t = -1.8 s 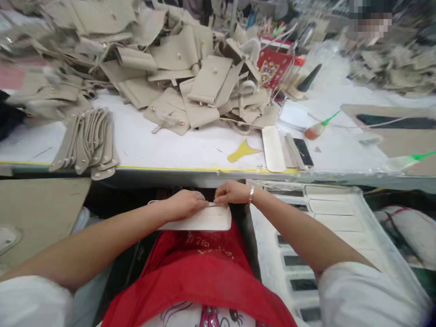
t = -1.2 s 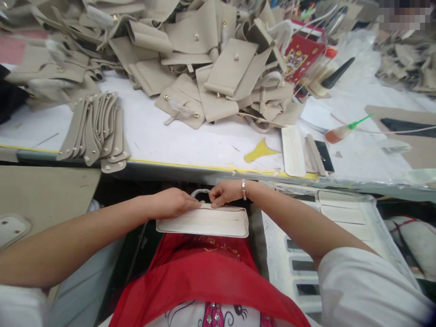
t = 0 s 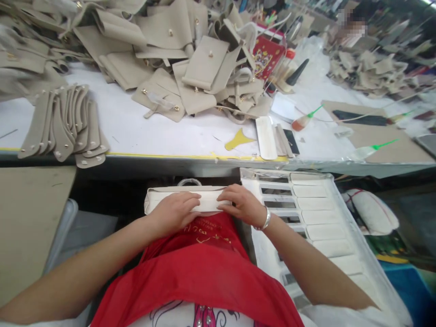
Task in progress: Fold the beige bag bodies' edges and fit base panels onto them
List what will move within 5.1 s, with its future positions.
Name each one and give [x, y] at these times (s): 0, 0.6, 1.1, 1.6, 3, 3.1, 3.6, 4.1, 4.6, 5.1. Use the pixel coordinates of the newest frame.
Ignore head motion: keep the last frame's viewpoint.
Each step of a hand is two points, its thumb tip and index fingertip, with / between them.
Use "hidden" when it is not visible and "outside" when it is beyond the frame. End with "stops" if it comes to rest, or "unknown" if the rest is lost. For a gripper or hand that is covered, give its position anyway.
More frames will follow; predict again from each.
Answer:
beige bag body with handle: [191, 199] [190, 198] [192, 197] [190, 195] [187, 192] [189, 192] [186, 194] [188, 194] [210, 192] [194, 199]
yellow Y-shaped tool: [239, 139] [239, 139] [239, 139] [239, 139] [239, 139] [239, 139] [239, 139] [239, 139] [229, 137] [229, 154]
left hand: [196, 211]/[198, 205] [204, 212]/[206, 212] [207, 207]/[204, 208] [203, 205]/[200, 208] [176, 203]/[179, 205] [167, 200]/[172, 200] [153, 206]/[150, 205] [161, 198]/[165, 185] [210, 190]/[216, 173] [224, 211]/[222, 186]
right hand: [217, 203]/[217, 200] [224, 212]/[221, 213] [223, 207]/[228, 217] [212, 206]/[206, 212] [181, 200]/[177, 211] [178, 200]/[175, 210] [163, 202]/[159, 214] [187, 186]/[184, 196] [229, 142]/[236, 135] [243, 161]/[240, 150]

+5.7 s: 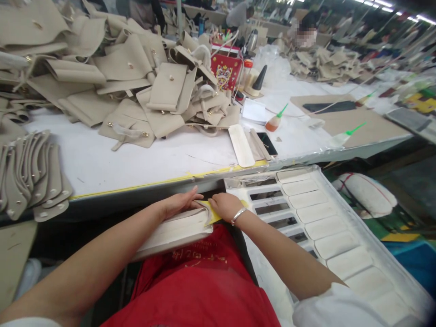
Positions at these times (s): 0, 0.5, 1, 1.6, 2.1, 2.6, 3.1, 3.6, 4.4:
beige bag body with handle: [170, 232] [170, 235] [169, 241] [168, 240] [164, 236] [164, 237] [164, 234] [160, 232] [157, 236]
yellow Y-shaped tool: [211, 212] [217, 209] [216, 209] [196, 205] [226, 193] [236, 243] [225, 234] [217, 238] [233, 198]
left hand: [198, 188]/[206, 199] [200, 196]/[206, 204] [196, 209]/[195, 219] [179, 217]/[179, 217] [204, 241]/[197, 208] [206, 236]/[205, 206] [202, 237]/[206, 204] [208, 239]/[205, 203] [202, 241]/[203, 213]
right hand: [207, 199]/[213, 204] [199, 197]/[207, 202] [193, 206]/[203, 207] [174, 209]/[184, 210] [217, 189]/[220, 191] [226, 236]/[225, 244] [215, 230]/[215, 229] [206, 226]/[208, 227] [218, 200]/[218, 199]

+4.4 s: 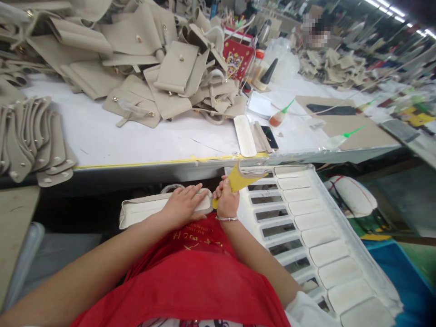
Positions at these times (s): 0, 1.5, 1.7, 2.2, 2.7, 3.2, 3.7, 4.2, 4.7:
beige bag body with handle: [163, 208] [162, 210] [156, 210] [163, 206] [172, 209] [174, 211] [160, 210] [162, 212] [165, 209]
yellow Y-shaped tool: [235, 182] [204, 173] [166, 183] [130, 186] [129, 190] [152, 194] [174, 200] [146, 247] [120, 253]
left hand: [205, 216]/[207, 192] [184, 211]/[183, 187] [99, 204]/[113, 190] [86, 204]/[129, 194] [108, 208]/[130, 204] [122, 202]/[131, 196] [121, 204]/[134, 199] [108, 206]/[134, 203] [87, 208]/[131, 196]
right hand: [224, 178]/[224, 178] [195, 171]/[193, 177] [163, 187]/[166, 186] [103, 193]/[126, 189] [104, 205]/[123, 197] [124, 202]/[140, 199] [171, 194]/[176, 198] [144, 244]/[151, 245] [116, 249]/[129, 247]

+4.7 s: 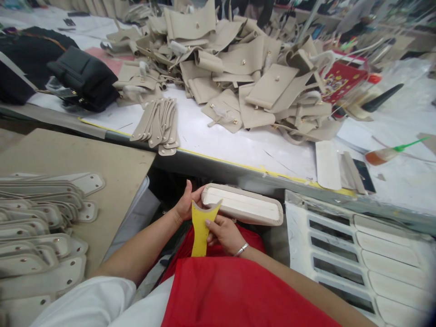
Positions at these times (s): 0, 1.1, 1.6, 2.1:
yellow Y-shaped tool: [202, 223] [212, 217] [209, 221] [285, 157]
left hand: [190, 180]/[215, 183] [219, 185]/[215, 184] [227, 190]/[220, 193] [211, 191]/[212, 184]
right hand: [204, 219]/[205, 222] [209, 211]/[207, 218] [213, 207]/[205, 216] [301, 149]/[285, 159]

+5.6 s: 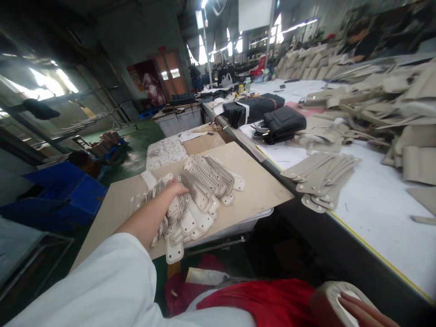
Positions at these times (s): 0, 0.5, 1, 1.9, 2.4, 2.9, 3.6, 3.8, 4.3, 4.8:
stack of beige base panels: [176, 202] [170, 206] [169, 200] [168, 189] [296, 186] outside [277, 188] [258, 193] [262, 188] [256, 188]
left hand: [189, 188]/[180, 180] [178, 192]/[166, 181] unknown

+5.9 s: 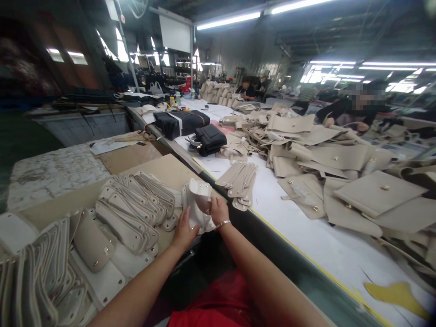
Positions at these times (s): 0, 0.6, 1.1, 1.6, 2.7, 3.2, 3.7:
stack of beige base panels: [189, 205] [198, 202] [205, 214] hidden hidden hidden hidden
beige studded base panel: [201, 197] [287, 228] outside hidden outside outside outside
beige base panel with white backing: hidden hidden [190, 198] hidden [413, 300] stops
left hand: [198, 224]/[192, 208] [206, 219]/[198, 214] [207, 208]/[203, 206] unknown
right hand: [213, 196]/[210, 204] [335, 225]/[313, 227] outside unknown

